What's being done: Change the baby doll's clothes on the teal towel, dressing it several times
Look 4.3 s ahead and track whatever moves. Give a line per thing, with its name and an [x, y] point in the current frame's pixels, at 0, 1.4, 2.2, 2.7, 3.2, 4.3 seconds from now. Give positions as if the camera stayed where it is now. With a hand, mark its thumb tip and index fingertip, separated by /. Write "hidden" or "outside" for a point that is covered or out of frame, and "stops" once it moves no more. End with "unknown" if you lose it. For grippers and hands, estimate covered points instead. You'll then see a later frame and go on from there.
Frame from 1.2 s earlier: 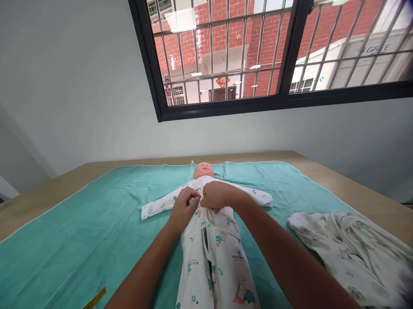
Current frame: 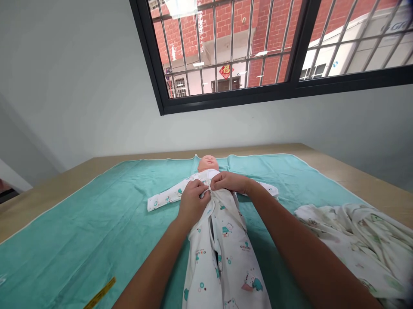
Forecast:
white baby pants with teal print: [223, 253] [223, 253] [223, 253] [212, 246] [217, 258] [219, 274]
white baby shirt with teal print: [212, 191] [235, 192] [231, 193] [242, 197] stops
left hand: [207, 191]/[212, 194] [181, 188]/[180, 190] [176, 195]/[187, 191] [195, 187]/[194, 188] [195, 204]/[190, 218] [200, 253]/[194, 253]

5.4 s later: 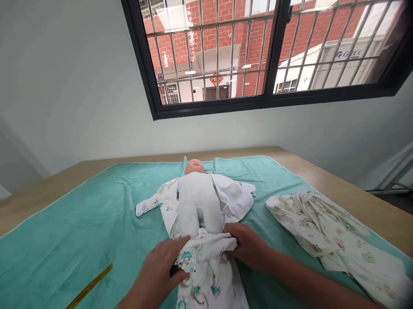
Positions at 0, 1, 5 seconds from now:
white baby pants with teal print: [208, 270] [205, 267] [190, 288]
left hand: [177, 271]/[190, 240] [196, 302]/[190, 239] unknown
right hand: [225, 249]/[230, 247] [240, 300]/[218, 227] unknown

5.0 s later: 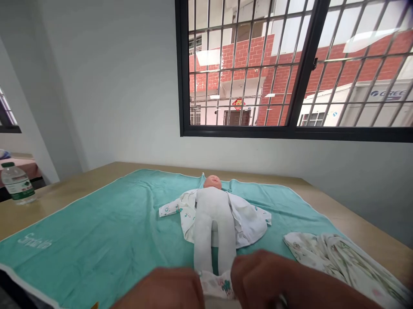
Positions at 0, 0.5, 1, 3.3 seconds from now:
white baby pants with teal print: [217, 287] [236, 280] [122, 249] [239, 214]
white baby shirt with teal print: [240, 216] [240, 216] [240, 216] [195, 222]
right hand: outside [209, 220]/[211, 231] [235, 240]/[231, 247] [199, 192]/[201, 194]

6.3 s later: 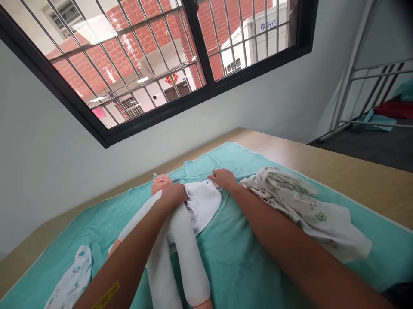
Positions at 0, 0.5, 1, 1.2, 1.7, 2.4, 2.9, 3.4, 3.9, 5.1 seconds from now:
baby doll with white cloth body: [173, 210] [154, 220] [146, 227] [143, 230] [168, 222] [151, 229] [45, 241] [31, 253] [41, 265] [41, 265]
white baby shirt with teal print: [201, 203] [194, 207] [189, 211] [191, 209] [203, 209] [164, 229] [164, 229] [164, 229] [164, 229] [173, 222]
left hand: [185, 197]/[185, 196] [172, 195]/[171, 195] unknown
right hand: [211, 177]/[214, 179] [216, 175]/[217, 176] [219, 173]/[219, 174] [218, 174]/[219, 175] [216, 173]/[218, 176] [171, 195]/[174, 196] [90, 200]/[99, 202] [62, 229]/[71, 217] [114, 239]/[111, 230] [198, 194]/[196, 188]

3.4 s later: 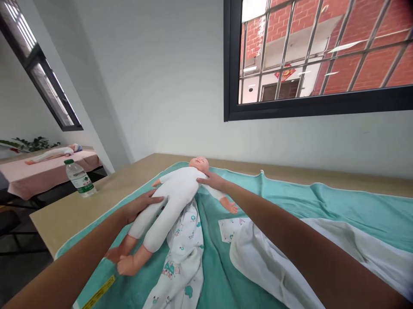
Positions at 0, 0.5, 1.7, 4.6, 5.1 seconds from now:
baby doll with white cloth body: [179, 187] [208, 199] stops
white baby shirt with teal print: [284, 262] [284, 262] [317, 273] hidden hidden
left hand: [166, 196]/[171, 192] [171, 217]/[171, 208] unknown
right hand: [196, 180]/[197, 171] [259, 240]/[249, 222] outside unknown

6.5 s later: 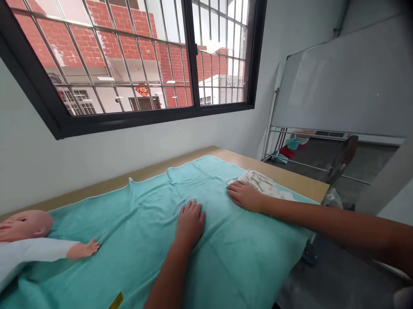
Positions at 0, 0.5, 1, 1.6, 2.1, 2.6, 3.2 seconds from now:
cream baby shirt with green print: [253, 181] [250, 176] [235, 181] [237, 197] [200, 183] [186, 215] [186, 218]
cream baby pants with green print: [277, 191] [269, 189] [256, 189] [261, 179] stops
left hand: [203, 213]/[202, 206] [202, 213]/[202, 206] [202, 213]/[202, 206] [202, 213]/[203, 207] [174, 196]/[176, 187] [160, 203]/[161, 204] [162, 200]/[163, 203]
right hand: [232, 198]/[227, 195] [245, 160]/[245, 157] [244, 155]/[244, 155] [213, 198]/[216, 194] [200, 148]/[199, 151] [205, 174]/[205, 181] [203, 205]/[195, 201]

